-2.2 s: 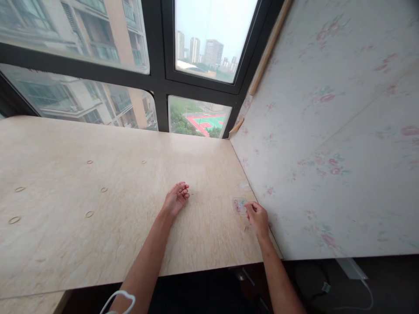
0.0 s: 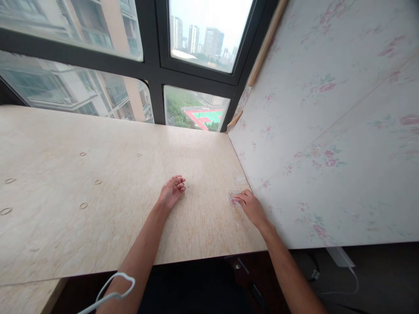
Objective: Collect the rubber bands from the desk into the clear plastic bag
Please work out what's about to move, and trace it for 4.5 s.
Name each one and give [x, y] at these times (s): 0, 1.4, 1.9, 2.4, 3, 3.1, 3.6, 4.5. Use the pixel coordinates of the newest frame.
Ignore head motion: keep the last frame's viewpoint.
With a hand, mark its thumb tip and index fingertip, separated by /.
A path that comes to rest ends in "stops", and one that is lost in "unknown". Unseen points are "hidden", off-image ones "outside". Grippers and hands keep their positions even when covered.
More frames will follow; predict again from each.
yellow rubber band: [83, 154] [83, 154] [75, 158] [139, 158] [238, 191] [239, 193] [241, 194] hidden
left hand: [182, 179]/[180, 177] [81, 157]/[83, 156] [80, 162]/[82, 161] [141, 158]/[139, 159] [229, 197]/[234, 198] [230, 198]/[234, 199] [236, 195]/[238, 196] [164, 218]/[170, 213]

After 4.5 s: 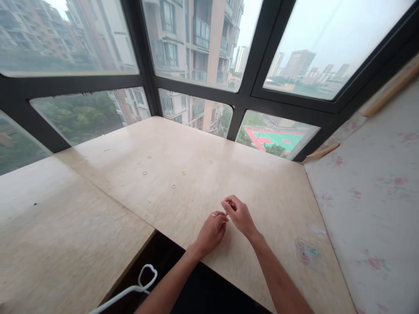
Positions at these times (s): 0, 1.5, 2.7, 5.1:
yellow rubber band: [183, 174] [192, 178] [271, 220] hidden
left hand: [223, 224]/[229, 222] [221, 219]/[224, 220] [223, 216]/[225, 214] [145, 174]/[145, 176]
right hand: [223, 202]/[223, 206] [193, 180]/[194, 177] [271, 221]/[270, 224] unknown

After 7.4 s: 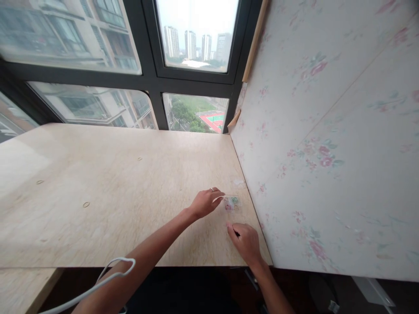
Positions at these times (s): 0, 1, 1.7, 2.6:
yellow rubber band: [139, 159] [139, 159] [158, 168] [183, 175]
left hand: [221, 198]/[225, 196] [160, 197]/[166, 193] [161, 195]/[167, 192] [158, 192]/[163, 189]
right hand: [229, 223]/[234, 239] [137, 163]/[137, 160] [154, 171]/[156, 167] [186, 177]/[185, 178]

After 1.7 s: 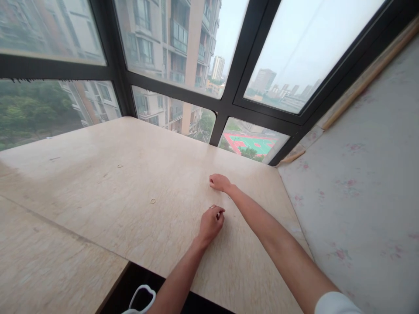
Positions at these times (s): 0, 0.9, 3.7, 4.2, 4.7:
yellow rubber band: [211, 182] [239, 199] hidden hidden hidden
yellow rubber band: [120, 166] [120, 166] [121, 170] [124, 175] [172, 175]
left hand: [220, 215]/[225, 213] [218, 210]/[222, 208] [121, 169]/[121, 172] [123, 175]/[122, 175] [172, 176]/[172, 176]
right hand: [209, 184]/[210, 181] [242, 203]/[242, 204] unknown

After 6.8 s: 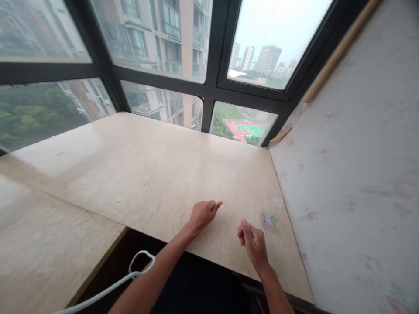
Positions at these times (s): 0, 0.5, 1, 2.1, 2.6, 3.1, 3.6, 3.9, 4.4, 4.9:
yellow rubber band: [145, 182] [145, 182] [152, 185] [253, 210] [278, 222] hidden hidden hidden hidden hidden
clear plastic box lid: [278, 201] [278, 201] [278, 201] [278, 201] [278, 201] [278, 201] [272, 196] [272, 195] [283, 196] [276, 213]
left hand: [220, 203]/[212, 214] [201, 205]/[202, 212] unknown
right hand: [243, 222]/[239, 238] [151, 182]/[153, 182] [155, 186]/[155, 187] [251, 209]/[251, 214] [281, 223]/[278, 221] [284, 208]/[280, 196] [273, 203]/[266, 185] [268, 201]/[266, 184] [297, 199]/[285, 181] [294, 208]/[267, 198]

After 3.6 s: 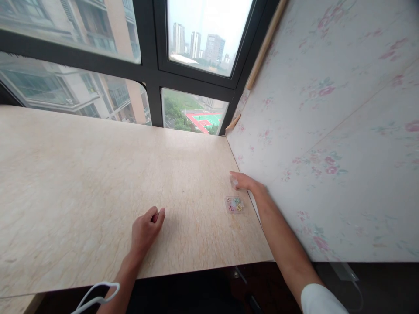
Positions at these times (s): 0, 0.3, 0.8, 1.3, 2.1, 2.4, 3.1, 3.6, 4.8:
clear plastic box lid: [234, 181] [234, 181] [242, 184] [239, 202] [240, 203] [239, 203] [237, 203] stops
left hand: [162, 211]/[152, 224] [162, 211]/[152, 224] [163, 211]/[154, 225] [237, 223]/[226, 183] [236, 213]/[237, 190] [235, 214]/[236, 190] [236, 213]/[233, 193] [235, 212]/[232, 195] [233, 213]/[228, 191]
right hand: [236, 188]/[228, 173] [232, 187]/[228, 172] [252, 184]/[242, 168] [252, 193]/[228, 190] [248, 213]/[253, 193] [241, 212]/[244, 196] [241, 210]/[243, 196] [241, 209]/[242, 195] [240, 212]/[239, 198]

